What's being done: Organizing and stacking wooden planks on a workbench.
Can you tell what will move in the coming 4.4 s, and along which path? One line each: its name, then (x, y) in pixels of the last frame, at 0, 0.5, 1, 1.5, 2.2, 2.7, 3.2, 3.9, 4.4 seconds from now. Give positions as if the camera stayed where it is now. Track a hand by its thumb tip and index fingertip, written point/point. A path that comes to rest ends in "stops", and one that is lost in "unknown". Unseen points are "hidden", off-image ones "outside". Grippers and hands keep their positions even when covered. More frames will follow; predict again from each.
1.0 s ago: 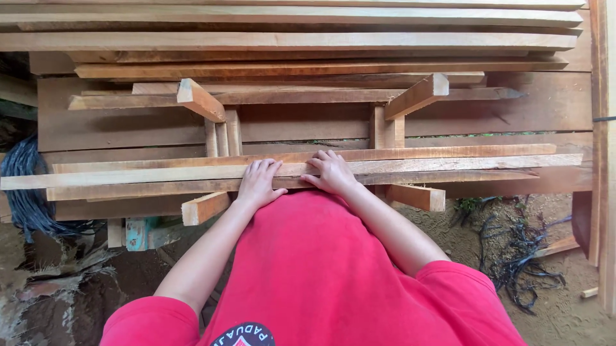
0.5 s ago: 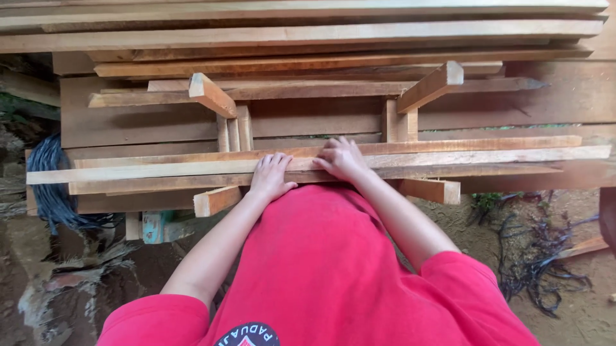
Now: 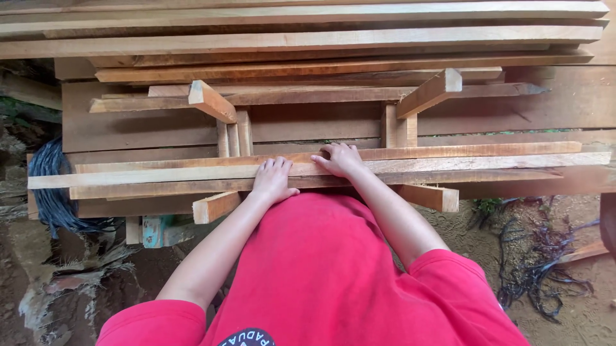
long pale wooden plank: (312, 40) (312, 40) (312, 40) (310, 44) (325, 60) (335, 104) (333, 115) (325, 143) (306, 146)
left hand: (294, 192)/(289, 165) (298, 182)/(294, 169) (304, 155)/(297, 154) (272, 78)/(267, 58) (289, 96)/(285, 71) (310, 129)/(305, 111) (311, 145)/(309, 129) (312, 161)/(307, 140) (302, 212)/(306, 181)
right hand: (314, 157)/(322, 152) (311, 164)/(328, 165) (310, 144)/(319, 149) (333, 73)/(332, 51) (346, 90)/(352, 65) (353, 127)/(360, 105) (349, 141)/(350, 122) (336, 159)/(338, 144) (308, 152)/(315, 150)

